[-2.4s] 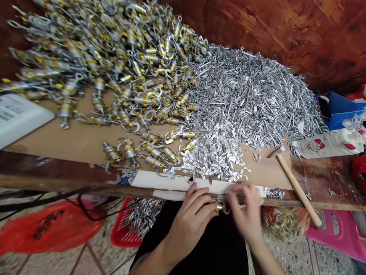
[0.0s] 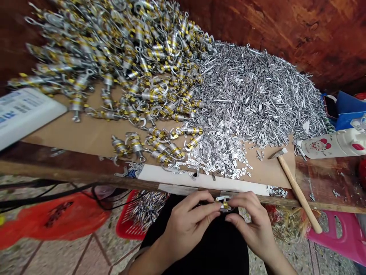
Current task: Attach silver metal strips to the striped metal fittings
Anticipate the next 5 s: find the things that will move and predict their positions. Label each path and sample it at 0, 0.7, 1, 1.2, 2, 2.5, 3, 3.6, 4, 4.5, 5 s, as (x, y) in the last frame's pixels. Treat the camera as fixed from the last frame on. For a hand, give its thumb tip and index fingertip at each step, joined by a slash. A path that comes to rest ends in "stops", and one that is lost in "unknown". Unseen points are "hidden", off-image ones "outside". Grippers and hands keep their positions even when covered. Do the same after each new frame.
wooden-handled hammer: (295, 186) (295, 186) (295, 186) (295, 186) (295, 186) (279, 202) (269, 231) (300, 187) stops
yellow-striped metal hook fitting: (194, 142) (194, 142) (194, 142) (194, 142) (194, 142) (194, 142) (194, 142) (194, 142) (194, 135) (188, 185) (213, 196)
left hand: (215, 208)/(223, 207) (216, 210)/(223, 207) (216, 205)/(221, 196) (217, 205)/(221, 195) (215, 204)/(218, 203) stops
right hand: (227, 214)/(226, 206) (227, 207)/(225, 211) (228, 195)/(227, 195) (219, 182)/(220, 181) (233, 185)/(230, 187) (265, 183)/(260, 183) (242, 204)/(234, 196) (282, 162)/(285, 155) (267, 175)/(266, 166) (244, 163)/(243, 164) (229, 202)/(222, 198)

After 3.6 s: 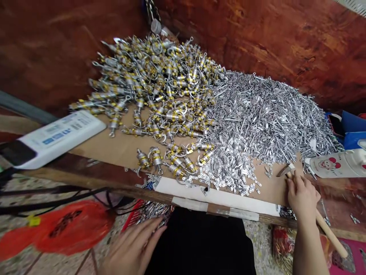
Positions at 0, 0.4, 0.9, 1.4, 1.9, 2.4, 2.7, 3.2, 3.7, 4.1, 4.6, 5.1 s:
yellow-striped metal hook fitting: (206, 157) (206, 151) (203, 200) (223, 213) (226, 220) (224, 222) (230, 231) (231, 221) (231, 220) (231, 220) (228, 220) (232, 222)
right hand: (290, 180)/(292, 172) (275, 193)/(274, 183) (252, 179)/(251, 180) (240, 220)/(233, 216) (237, 226)/(233, 218) (238, 222)/(231, 216) (238, 222)/(234, 230) (257, 197)/(248, 189) (250, 197)/(252, 197) (246, 211)/(238, 208) (239, 214)/(234, 216) (284, 184)/(288, 183)

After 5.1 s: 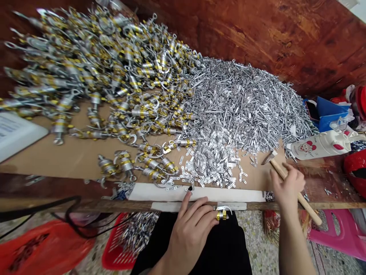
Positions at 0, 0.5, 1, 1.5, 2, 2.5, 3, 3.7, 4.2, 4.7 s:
wooden-handled hammer: (293, 187) (269, 241) (284, 215) (296, 187) (296, 187) (296, 187) (296, 187) (296, 187) (294, 187) (265, 244)
left hand: (214, 216)/(218, 217) (215, 216)/(219, 217) (214, 218)/(220, 216) (210, 222)/(223, 221) (216, 219)/(225, 217) (216, 221)/(221, 225) (220, 220)/(223, 208) (218, 218)/(220, 216) stops
right hand: (268, 171)/(272, 169) (248, 226)/(239, 209) (266, 188)/(263, 178) (248, 172)/(246, 173) (232, 225)/(229, 225) (232, 219)/(225, 219) (229, 202)/(227, 204) (226, 208)/(220, 213) (273, 165)/(278, 163) (248, 229)/(240, 212)

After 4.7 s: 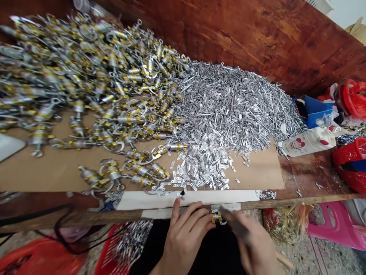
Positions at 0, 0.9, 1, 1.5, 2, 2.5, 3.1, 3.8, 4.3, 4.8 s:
wooden-handled hammer: (257, 243) (281, 189) stops
yellow-striped metal hook fitting: (214, 218) (214, 219) (214, 217) (208, 212) (207, 210) (208, 212) (212, 218) (215, 220) (215, 218) (215, 217)
small silver metal strip: hidden hidden hidden hidden (234, 172) (215, 208) (215, 216) hidden hidden hidden
left hand: (212, 222)/(215, 221) (210, 221)/(215, 219) (208, 219)/(214, 219) (201, 216)/(207, 214) (200, 215)/(204, 211) (203, 216)/(206, 209) (206, 216)/(211, 216) (211, 228)/(216, 215) (211, 221)/(217, 210) (209, 220)/(215, 214)
right hand: (242, 230)/(233, 213) (256, 164)/(256, 160) (242, 166)/(241, 165) (226, 170)/(228, 172) (236, 175)/(233, 175) (221, 210)/(214, 213) (226, 213)/(221, 213) (221, 211)/(219, 216) (228, 179)/(226, 181) (234, 175)/(232, 178)

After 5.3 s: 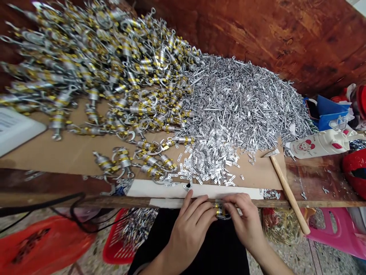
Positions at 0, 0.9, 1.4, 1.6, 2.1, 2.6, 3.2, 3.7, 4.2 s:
wooden-handled hammer: (287, 189) (278, 194) (264, 239) (275, 205) (292, 190) stops
yellow-striped metal hook fitting: (218, 210) (219, 211) (218, 212) (218, 212) (130, 241) hidden hidden hidden hidden
yellow-striped metal hook fitting: (167, 162) (167, 162) (167, 162) (167, 162) (167, 162) (171, 156) (211, 206) (212, 208) (217, 209)
left hand: (214, 215)/(218, 213) (213, 214)/(218, 213) (214, 214)/(218, 213) (214, 215)/(217, 211) (134, 250)/(142, 238) (176, 157)/(183, 153) (204, 211)/(215, 206) (205, 212)/(213, 201) (209, 211)/(216, 211)
right hand: (226, 204)/(219, 203) (268, 178)/(264, 176) (240, 221)/(230, 206) (262, 187)/(258, 180) (275, 165)/(280, 159) (256, 172)/(254, 169) (233, 176)/(231, 176) (232, 189)/(228, 190) (228, 214)/(224, 213)

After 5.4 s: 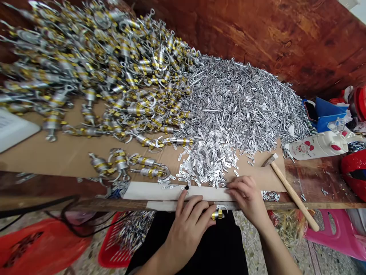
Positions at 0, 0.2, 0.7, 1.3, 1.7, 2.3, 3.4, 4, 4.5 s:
wooden-handled hammer: (291, 191) (291, 191) (291, 191) (291, 191) (291, 191) (275, 205) (287, 189) stops
left hand: (213, 217)/(217, 208) (213, 218)/(216, 209) (213, 217)/(214, 214) (211, 216)/(213, 216) (211, 216)/(213, 216) (212, 216)/(213, 216) (211, 218)/(218, 216) (208, 219)/(216, 216) (206, 215)/(211, 217)
right hand: (228, 189)/(226, 190) (228, 185)/(227, 187) (228, 185)/(225, 186) (220, 204)/(220, 206) (224, 200)/(226, 202) (260, 188)/(258, 187) (251, 167)/(252, 165) (224, 221)/(219, 222) (224, 214)/(220, 215)

